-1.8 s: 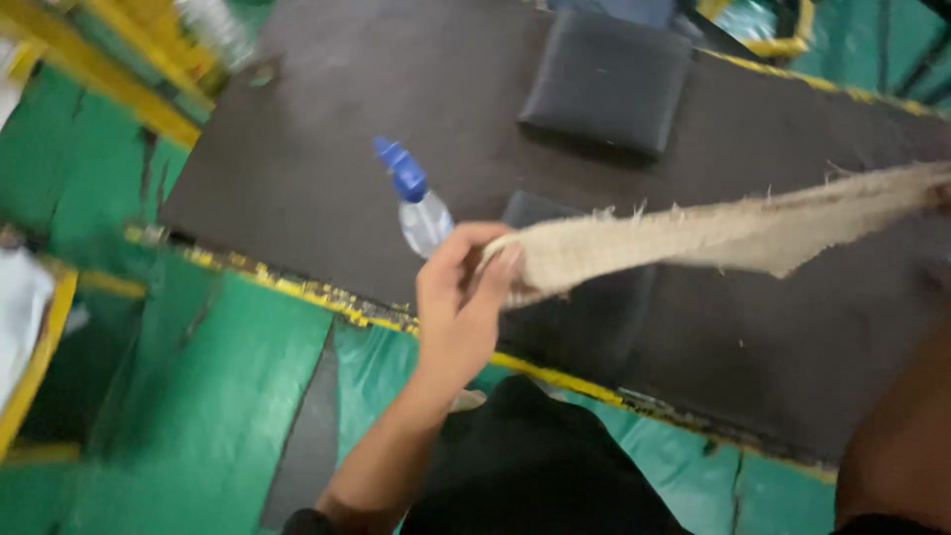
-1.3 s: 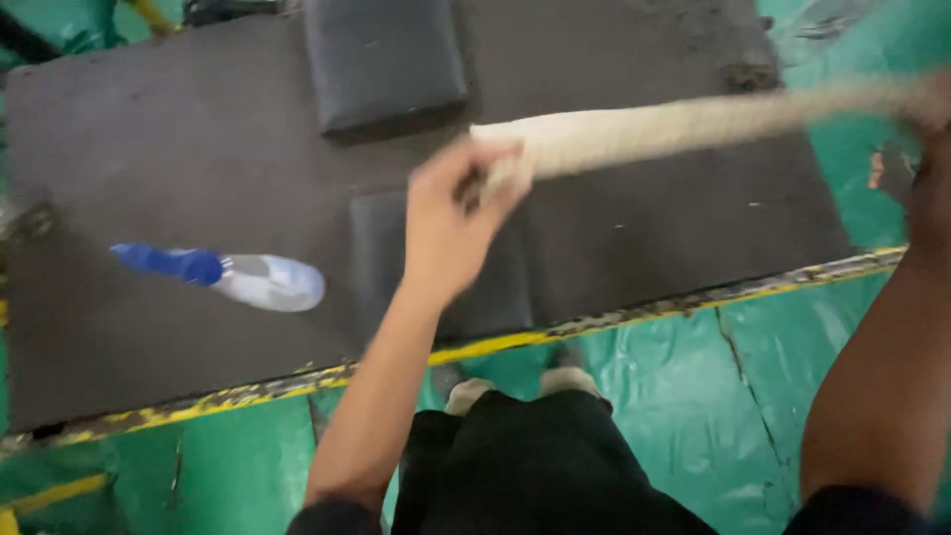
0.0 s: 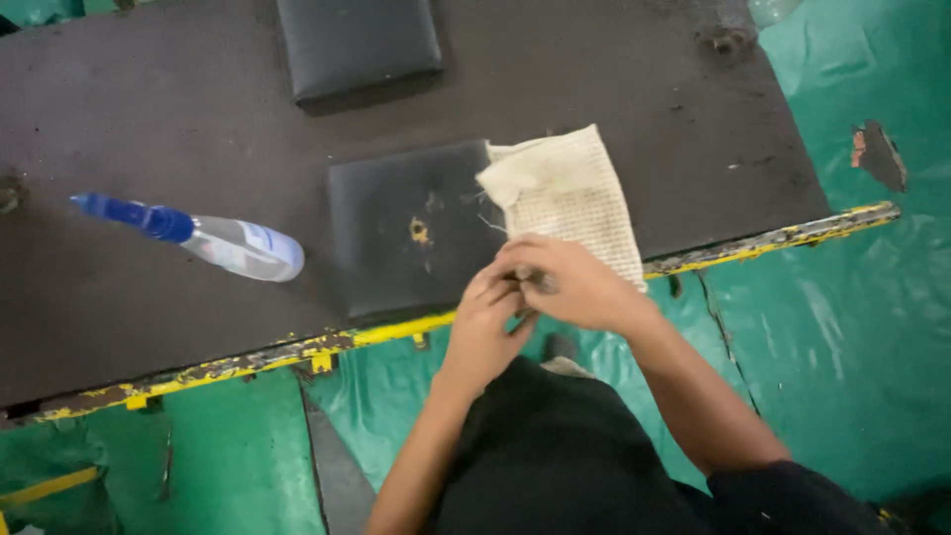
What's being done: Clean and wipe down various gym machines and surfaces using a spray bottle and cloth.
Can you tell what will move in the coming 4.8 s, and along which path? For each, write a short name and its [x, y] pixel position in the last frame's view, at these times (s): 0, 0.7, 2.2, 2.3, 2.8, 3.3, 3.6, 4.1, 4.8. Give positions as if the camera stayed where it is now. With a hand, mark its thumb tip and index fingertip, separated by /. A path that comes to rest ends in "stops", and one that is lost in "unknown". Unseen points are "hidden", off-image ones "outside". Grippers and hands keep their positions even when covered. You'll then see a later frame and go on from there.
beige woven cloth: [568, 201] [564, 223] [589, 176] [595, 174] [600, 214] [599, 220] [647, 236] [821, 185] [587, 237]
left hand: [534, 311]/[530, 299] [546, 298]/[543, 257] [549, 99]/[545, 66] [546, 104]/[546, 88] [539, 257]/[548, 241] [569, 208]/[553, 164] [606, 251]/[594, 228] [824, 281]/[856, 226] [600, 354]/[579, 314]
right hand: [532, 281]/[508, 257] [501, 173]/[495, 149] [636, 115]/[617, 79] [643, 111]/[632, 71] [645, 265]/[644, 247] [622, 250]/[664, 215] [686, 235]/[715, 221] [901, 186]/[818, 148] [597, 268]/[575, 225]

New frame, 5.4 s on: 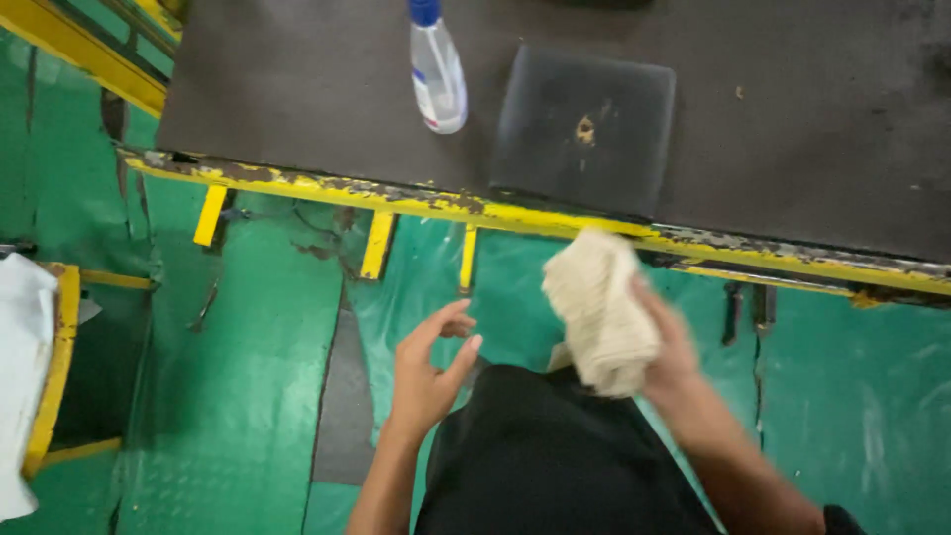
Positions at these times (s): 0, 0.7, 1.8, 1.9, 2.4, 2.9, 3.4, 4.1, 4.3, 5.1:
beige woven cloth: [602, 312] [695, 173] [338, 257] [303, 276] [190, 265] [150, 248] outside outside outside outside
clear spray bottle with blue nozzle: [434, 59] [434, 59] [204, 388] [183, 415] [120, 408] [48, 363] outside outside outside outside
left hand: [477, 339]/[465, 301] [463, 60]/outside [190, 357]/[149, 336] [161, 384]/[121, 366] [86, 377]/[41, 361] [12, 337]/outside outside outside outside outside
right hand: [643, 282]/[595, 273] [707, 158]/[639, 135] [353, 217]/[318, 218] [311, 235]/[278, 240] [189, 226]/[160, 242] [147, 206]/[124, 220] outside outside outside outside

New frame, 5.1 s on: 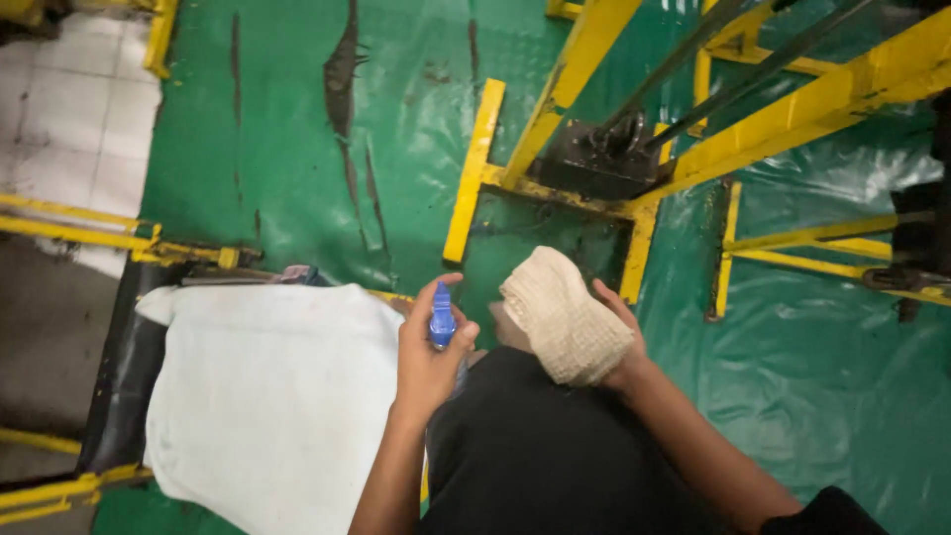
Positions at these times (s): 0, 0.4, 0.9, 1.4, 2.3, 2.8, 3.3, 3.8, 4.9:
beige woven cloth: [565, 317] [594, 212] outside [716, 3] [652, 93] [611, 32] outside outside hidden
clear spray bottle with blue nozzle: [443, 327] [471, 211] [468, 137] [374, 3] outside outside outside outside outside
left hand: [479, 328]/[461, 280] [506, 214]/[487, 164] [499, 138]/[481, 91] [406, 15]/outside outside outside outside outside outside
right hand: [598, 283]/[554, 289] [632, 185]/[593, 185] outside outside/[763, 8] [643, 80]/[661, 67] [608, 16]/[676, 33] outside/[687, 14] outside unknown

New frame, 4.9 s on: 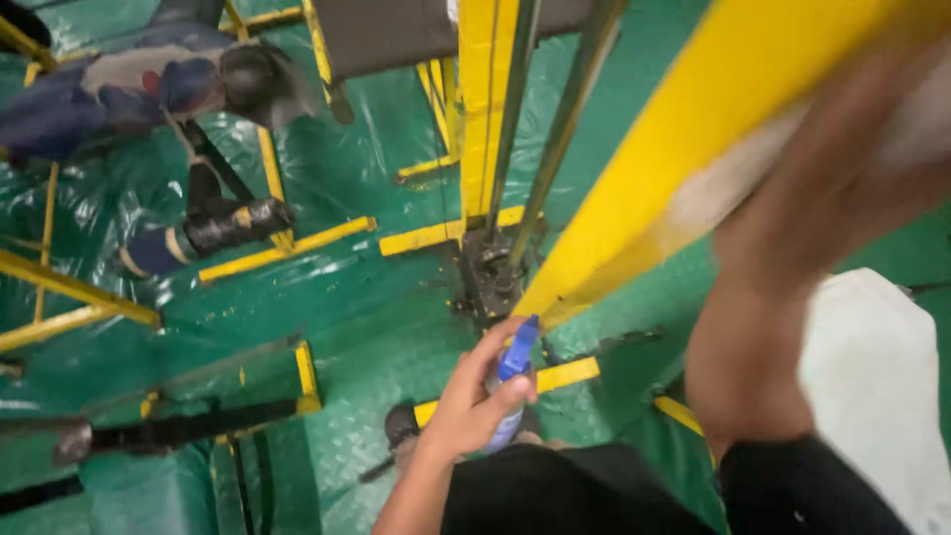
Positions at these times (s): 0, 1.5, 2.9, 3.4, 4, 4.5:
beige woven cloth: hidden [620, 301] [580, 282] [621, 261] [527, 341] [625, 292]
clear spray bottle with blue nozzle: [510, 383] [439, 344] [370, 364] [352, 381] [366, 396] [355, 380]
left hand: [531, 385]/[527, 325] [467, 336]/[491, 299] [400, 349]/[424, 319] [377, 372]/[396, 341] [394, 384]/[413, 355] [383, 368]/[405, 332]

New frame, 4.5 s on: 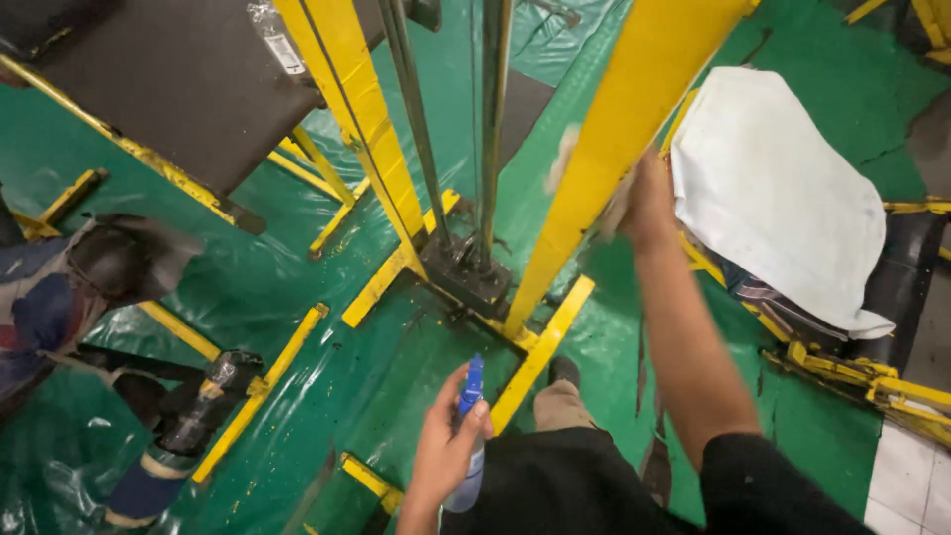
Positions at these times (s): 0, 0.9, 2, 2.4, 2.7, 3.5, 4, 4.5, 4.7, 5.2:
beige woven cloth: [612, 201] [549, 326] [712, 105] [726, 169] [592, 293] [418, 323] [415, 319] [432, 336] [454, 338] [504, 413]
clear spray bottle with blue nozzle: [468, 435] [467, 371] [407, 344] [448, 336] [503, 342] [383, 352] [423, 372] [478, 379] [520, 378] [580, 391]
left hand: [483, 406]/[472, 366] [474, 330]/[463, 304] [431, 324]/[443, 293] [474, 320]/[477, 287] [532, 333]/[527, 290] [414, 330]/[398, 309] [434, 380]/[417, 336] [419, 345]/[427, 334] [429, 343]/[436, 329] [466, 376]/[489, 371]
right hand: [647, 145]/[609, 135] [573, 290]/[548, 290] [644, 123]/[753, 104] [717, 201]/[713, 169] [585, 299]/[577, 303] [466, 346]/[482, 311] [404, 390]/[423, 345] [476, 374]/[482, 359] [513, 372]/[517, 359] [544, 400]/[547, 361]

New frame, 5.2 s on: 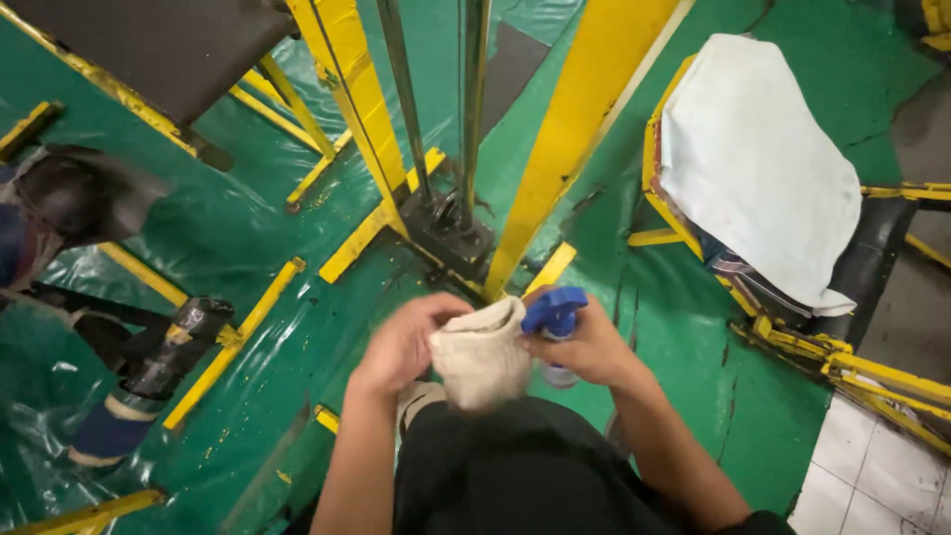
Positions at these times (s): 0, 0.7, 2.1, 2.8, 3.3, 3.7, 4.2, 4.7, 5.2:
beige woven cloth: [480, 354] [453, 205] [502, 166] [508, 232] [523, 264] [508, 244] [536, 212] [520, 246] [541, 217]
clear spray bottle with blue nozzle: [557, 334] [569, 307] [661, 303] [605, 362] [588, 306] [595, 240] [600, 209] [649, 241] [688, 221]
left hand: [444, 316]/[468, 313] [432, 217]/[466, 196] [500, 165]/[499, 141] [534, 238]/[497, 213] [494, 263]/[517, 252] [519, 253]/[508, 239] [568, 217]/[520, 189] [536, 245]/[508, 223] [557, 202]/[512, 199]
right hand: [521, 343]/[526, 304] [563, 270]/[571, 256] [634, 280]/[626, 268] [590, 334]/[591, 322] [558, 301]/[581, 260] [567, 246]/[573, 228] [581, 212]/[583, 197] [621, 234]/[624, 228] [655, 221]/[656, 216]

